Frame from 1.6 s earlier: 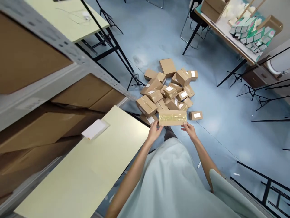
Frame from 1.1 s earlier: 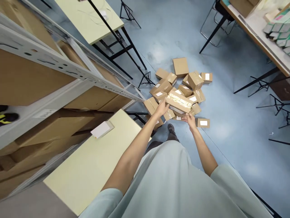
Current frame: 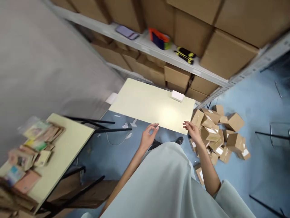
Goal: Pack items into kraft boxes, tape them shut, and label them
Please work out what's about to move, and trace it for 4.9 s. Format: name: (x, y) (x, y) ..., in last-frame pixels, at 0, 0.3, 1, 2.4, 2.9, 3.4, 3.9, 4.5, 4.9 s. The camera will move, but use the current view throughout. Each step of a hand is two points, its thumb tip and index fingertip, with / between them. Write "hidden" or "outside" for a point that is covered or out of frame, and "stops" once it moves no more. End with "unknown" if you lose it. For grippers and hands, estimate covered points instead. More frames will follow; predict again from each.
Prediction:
green and yellow booklet in clear sleeve: (35, 129) (35, 129) (35, 129) (35, 129) (35, 129) (36, 133) (31, 136) (59, 136) (94, 127)
left hand: (158, 127)/(155, 133) (98, 142)/(104, 142) outside (16, 178)/(19, 172) (6, 176)/(13, 170) (17, 145)/(21, 139) (0, 149)/(13, 145) (29, 142)/(51, 137) (72, 129)/(85, 127)
right hand: (186, 123)/(183, 122) (131, 125)/(135, 123) outside (18, 170)/(21, 164) (13, 163)/(15, 161) (31, 129)/(40, 125) unknown

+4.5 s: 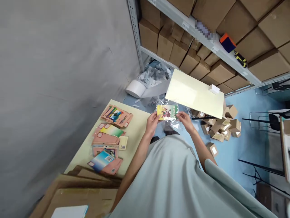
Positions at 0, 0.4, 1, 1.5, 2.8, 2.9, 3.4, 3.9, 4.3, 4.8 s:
green and yellow booklet in clear sleeve: (168, 112) (188, 105) (199, 92) (201, 80) (206, 80) (205, 80) (205, 76) (206, 80) (205, 80) (203, 78)
left hand: (161, 114)/(160, 112) (188, 105)/(183, 106) (197, 91)/(192, 93) (200, 79)/(196, 82) (206, 75)/(199, 78) (206, 73)/(200, 77) (213, 85)/(212, 82) (204, 75)/(197, 76) (206, 78)/(200, 81) (204, 76)/(199, 79)
right hand: (176, 115)/(178, 115) (196, 103)/(194, 104) (207, 90)/(205, 88) (213, 81)/(214, 82) (213, 80)/(208, 82) (212, 81)/(208, 82) (212, 77)/(206, 77) (215, 79)/(212, 81) (215, 80)/(211, 82) (215, 80)/(213, 79)

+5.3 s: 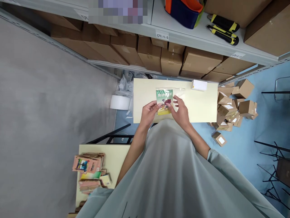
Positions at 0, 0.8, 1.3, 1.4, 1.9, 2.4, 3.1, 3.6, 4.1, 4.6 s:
green and yellow booklet in clear sleeve: (164, 102) (168, 106) (159, 105) (155, 103) (141, 91) (141, 88) stops
white foam wrap sheet from roll: (130, 104) (130, 104) (130, 104) (130, 104) (130, 104) (130, 104) (154, 109) (151, 110) (166, 109) (166, 108)
left hand: (162, 104)/(161, 104) (161, 107)/(163, 103) (151, 108)/(152, 102) (148, 107)/(149, 101) (137, 95)/(136, 92) (133, 93)/(132, 90) (135, 112)/(134, 112) (132, 116)/(132, 117) (151, 112)/(150, 113) (168, 111)/(168, 112)
right hand: (168, 104)/(172, 94) (174, 104)/(174, 102) (163, 103)/(165, 100) (159, 103)/(161, 99) (145, 91)/(147, 89) (149, 91)/(149, 89) (169, 109)/(170, 110) (166, 113)/(167, 112) (191, 110)/(189, 106) (204, 109)/(203, 105)

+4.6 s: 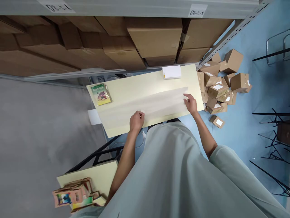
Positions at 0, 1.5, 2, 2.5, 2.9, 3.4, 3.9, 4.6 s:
green and yellow booklet in clear sleeve: (101, 94) (101, 94) (101, 95) (106, 92) (138, 86) (176, 98) (175, 97) (179, 98)
white foam wrap sheet from roll: (145, 108) (143, 108) (138, 107) (143, 106) stops
left hand: (143, 114)/(143, 115) (104, 133)/(106, 133) (92, 118)/(93, 117) (96, 93)/(97, 94) (128, 87)/(129, 86) (171, 101)/(171, 99) (171, 101)/(171, 98) (174, 103)/(174, 97)

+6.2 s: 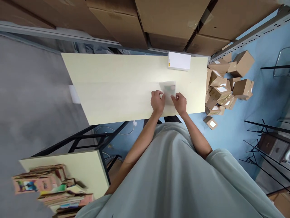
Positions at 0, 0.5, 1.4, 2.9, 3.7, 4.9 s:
green and yellow booklet in clear sleeve: (168, 93) (157, 92) (158, 93) (158, 96) (171, 95) (163, 99)
white foam wrap sheet from roll: (126, 97) (120, 98) (121, 99) (119, 98) (129, 101) (126, 101)
right hand: (171, 95)/(174, 98) (156, 102)/(156, 97) (162, 98)/(164, 97) (164, 98)/(166, 95) (176, 98)/(177, 100) (174, 99)/(174, 97)

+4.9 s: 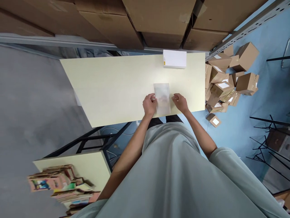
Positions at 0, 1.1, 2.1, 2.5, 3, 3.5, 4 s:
green and yellow booklet in clear sleeve: (162, 99) (174, 97) (162, 94) (157, 104) stops
white foam wrap sheet from roll: (125, 103) (130, 101) (126, 102) (122, 102) (119, 101) stops
yellow and black utility knife: hidden hidden outside outside outside outside (159, 89)
left hand: (155, 100)/(155, 95) (172, 102)/(172, 97) (158, 112)/(160, 101) (153, 114)/(156, 105) (146, 113)/(147, 104) (147, 115)/(148, 108) (146, 100)/(148, 95)
right hand: (172, 98)/(172, 96) (179, 99)/(178, 98) (156, 109)/(153, 105) (148, 91)/(145, 85) outside outside (160, 95)/(162, 89)

